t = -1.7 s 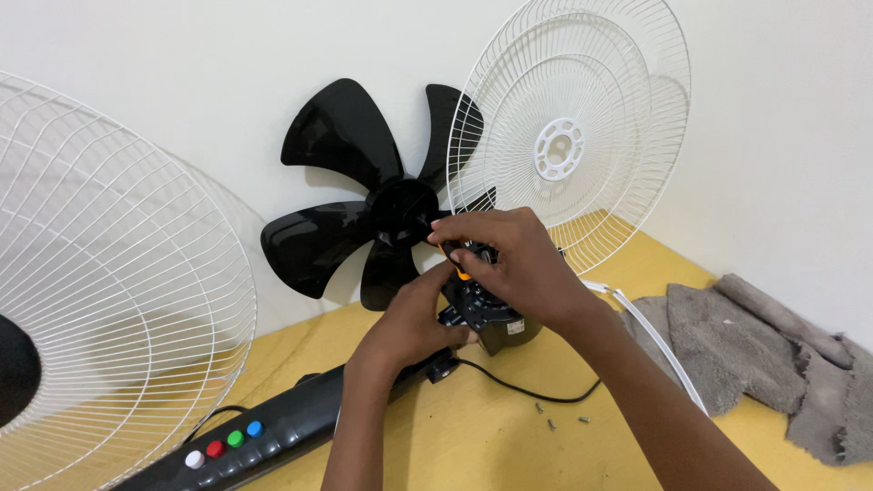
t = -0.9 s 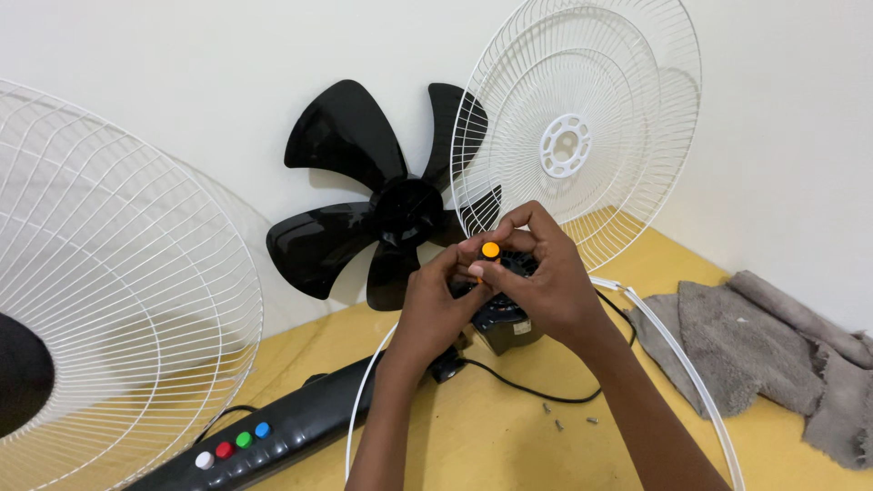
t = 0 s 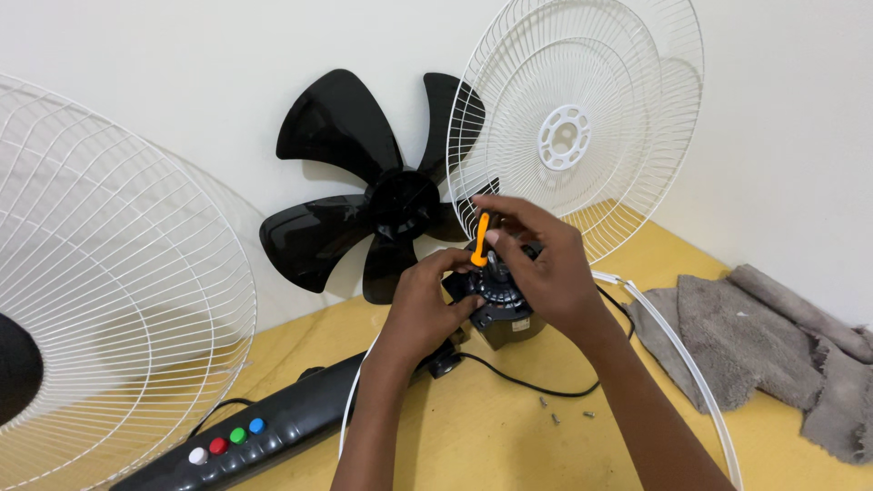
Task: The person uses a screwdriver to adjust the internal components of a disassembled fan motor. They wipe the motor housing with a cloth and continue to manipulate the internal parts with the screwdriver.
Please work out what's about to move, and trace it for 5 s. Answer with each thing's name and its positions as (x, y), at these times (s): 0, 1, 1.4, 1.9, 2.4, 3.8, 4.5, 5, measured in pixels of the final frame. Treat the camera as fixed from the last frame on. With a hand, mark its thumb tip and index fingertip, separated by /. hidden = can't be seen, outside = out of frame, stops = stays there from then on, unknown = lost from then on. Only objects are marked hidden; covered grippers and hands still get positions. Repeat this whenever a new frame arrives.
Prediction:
orange and black screwdriver: (482, 240) (472, 250) (469, 251) (472, 251) (471, 251) (480, 252) (515, 257) (512, 246)
left hand: (481, 305)/(472, 261) (472, 301)/(470, 260) (472, 301)/(470, 261) (472, 300)/(470, 260) (472, 299)/(470, 260) (470, 298)/(472, 280) stops
right hand: (491, 236)/(478, 202) (479, 252)/(465, 210) (474, 254)/(463, 214) (477, 254)/(464, 215) (476, 252)/(464, 214) (481, 252)/(476, 220) (510, 252)/(510, 221) (509, 243)/(518, 211)

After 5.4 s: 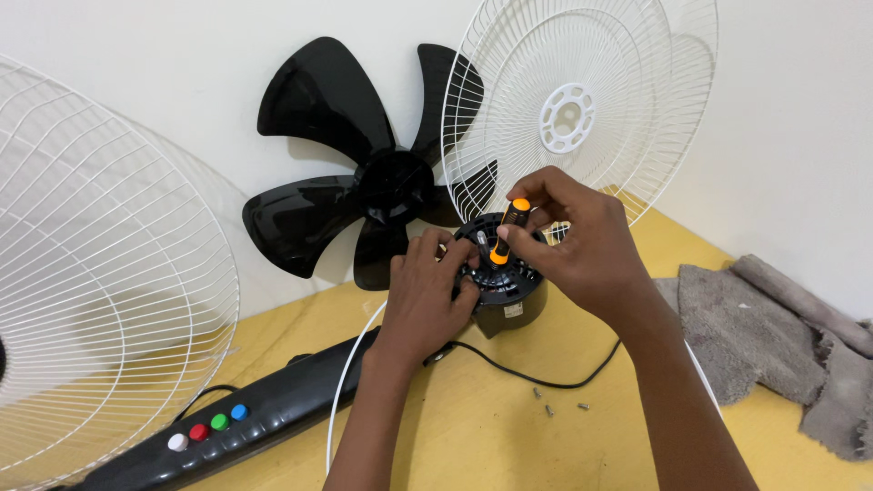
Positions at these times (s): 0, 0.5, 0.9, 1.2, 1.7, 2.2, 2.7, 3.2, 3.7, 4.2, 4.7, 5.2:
orange and black screwdriver: (507, 236) (485, 243) (481, 248) (559, 225) (620, 306) (571, 271) (595, 316) (592, 318) (583, 317) (548, 288) hidden hidden
black fan motor with stand: (499, 277) (498, 286) (497, 289) (501, 277) (508, 289) (496, 293) (487, 287) (487, 286) (486, 286) (490, 283) (497, 292) (515, 308)
left hand: (467, 285)/(471, 260) (467, 285)/(466, 268) (470, 287)/(467, 268) (456, 342)/(443, 252) (458, 350)/(444, 338) (446, 339)/(430, 281) (426, 321)/(428, 272) (433, 320)/(431, 275) (433, 322)/(431, 272) (415, 306)/(434, 263) (438, 331)/(442, 279) (458, 338)/(451, 305)
right hand: (503, 234)/(516, 201) (486, 247)/(485, 216) (481, 248)/(478, 217) (552, 204)/(541, 178) (520, 274)/(559, 296) (544, 313)/(541, 258) (518, 283)/(545, 310) (512, 294)/(546, 309) (516, 317)/(523, 297) (531, 328)/(526, 283) (525, 306)/(544, 308) (529, 261)/(558, 299)

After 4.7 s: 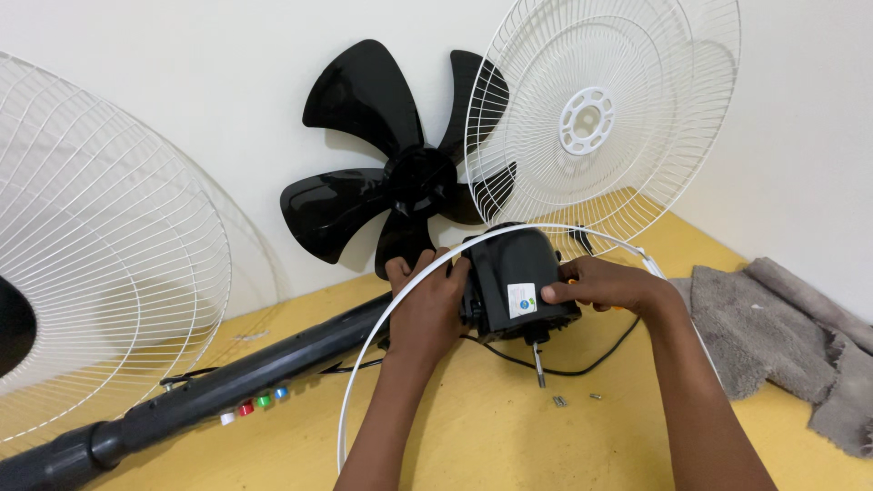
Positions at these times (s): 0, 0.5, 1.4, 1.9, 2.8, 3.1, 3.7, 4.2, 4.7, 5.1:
black fan motor with stand: (516, 284) (534, 300) (548, 315) (545, 302) (544, 295) (539, 293) (540, 292) (537, 288) (533, 288) (523, 291)
left hand: (457, 319)/(463, 268) (477, 327)/(471, 294) (457, 279)/(454, 279) (472, 294)/(471, 289) (470, 304)/(464, 299) (537, 384)/(540, 377) (549, 436)/(536, 386) (188, 379)/(114, 370) (222, 350)/(157, 339) (188, 376)/(152, 338)
right hand: (544, 298)/(561, 302) (550, 254)/(576, 293) (539, 271)/(543, 271) (535, 251)/(547, 268) (536, 241)/(554, 276) (531, 239)/(554, 277) (534, 238)/(551, 273) (529, 238)/(539, 265) (521, 245)/(539, 264) (508, 254)/(528, 245)

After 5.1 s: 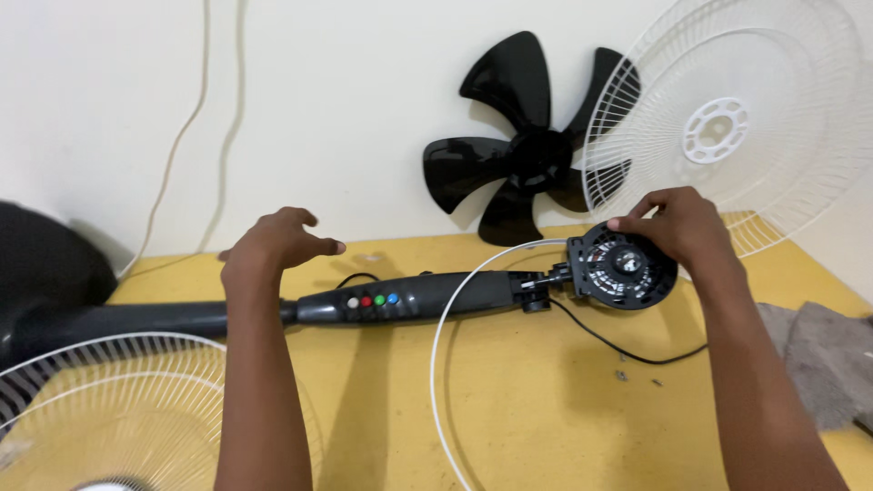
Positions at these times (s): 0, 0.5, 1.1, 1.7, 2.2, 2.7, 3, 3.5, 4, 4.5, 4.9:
black fan motor with stand: (622, 267) (617, 250) (619, 258) (626, 270) (626, 270) (625, 267) (627, 264) (625, 267) (623, 276) stops
white fan grille with black hub: (116, 430) (116, 430) outside (251, 280) (333, 138) (345, 132) stops
left hand: (339, 254)/(317, 222) (199, 325)/(223, 293) (177, 334)/(167, 323) unknown
right hand: (617, 228)/(639, 226) (592, 212)/(592, 206) (594, 219)/(590, 217) (611, 231)/(614, 232) (613, 228)/(615, 231) (615, 223)/(617, 224) (613, 223)/(649, 225) (632, 219)/(656, 252) (633, 227)/(654, 257) (637, 224)/(646, 253) (633, 231)/(648, 257)

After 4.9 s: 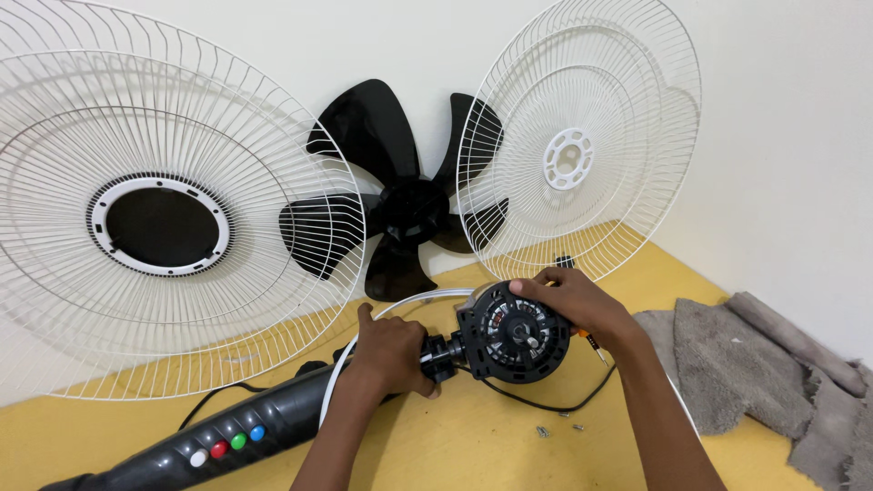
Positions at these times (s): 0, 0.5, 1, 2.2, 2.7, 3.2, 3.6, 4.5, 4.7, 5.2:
orange and black screwdriver: (582, 333) (587, 341) hidden (573, 292) (602, 329) (571, 374) stops
black fan motor with stand: (514, 333) (510, 331) (508, 328) (514, 331) (520, 338) (517, 339) (510, 333) (507, 345) (495, 386) (506, 364)
gray cloth: (764, 376) (764, 376) (764, 376) (764, 376) (764, 376) (764, 376) (817, 395) (593, 288) (549, 301) (551, 295)
left hand: (428, 401)/(412, 364) (428, 397)/(414, 364) (449, 394)/(438, 328) (430, 391)/(428, 350) (436, 377)/(436, 340) (436, 373)/(437, 338) (431, 363)/(434, 332) (441, 376)/(425, 346) (442, 371)/(425, 339) (441, 370)/(425, 336)
right hand: (512, 286)/(532, 304) (507, 286)/(526, 299) (504, 281)/(527, 295) (521, 309)/(534, 291) (559, 279)/(565, 299) (581, 323)/(592, 308) (690, 346)/(690, 323) (491, 302)/(491, 274) (486, 355)/(482, 337) (489, 333)/(482, 321)

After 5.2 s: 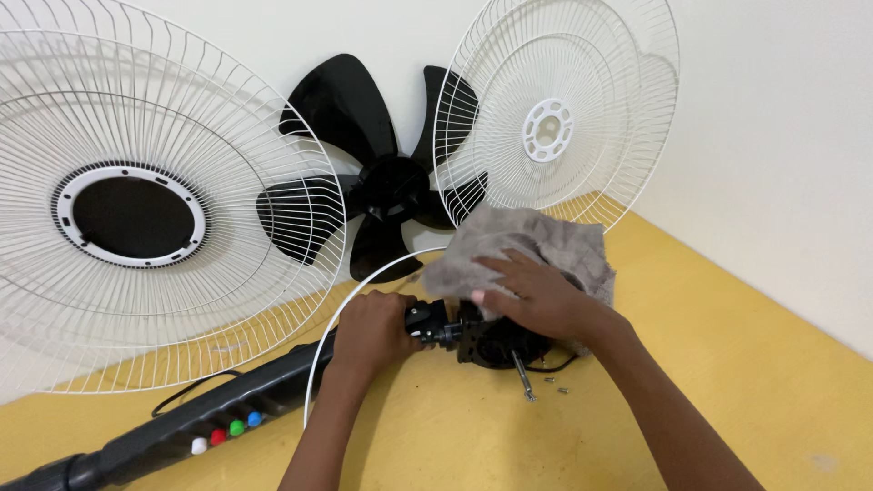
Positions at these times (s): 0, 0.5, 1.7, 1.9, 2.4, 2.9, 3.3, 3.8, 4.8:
black fan motor with stand: (494, 337) (496, 328) (494, 313) (487, 301) (485, 311) (488, 301) (488, 290) (489, 276) (483, 272)
gray cloth: (529, 259) (542, 257) (584, 275) (576, 277) (580, 274) (575, 292) (577, 300) (577, 321) (577, 321)
left hand: (429, 346)/(412, 314) (428, 342)/(414, 305) (435, 345)/(424, 313) (434, 336)/(425, 313) (444, 347)/(420, 332) (443, 347)/(425, 333) (450, 346)/(424, 334) (451, 341)/(416, 330) (452, 333)/(431, 306)
right hand: (475, 306)/(467, 295) (487, 298)/(472, 279) (577, 203)/(557, 211) (556, 250)/(552, 192) (507, 281)/(476, 283) (531, 257)/(499, 247) (579, 256)/(565, 207) (510, 336)/(488, 216) (507, 316)/(504, 215)

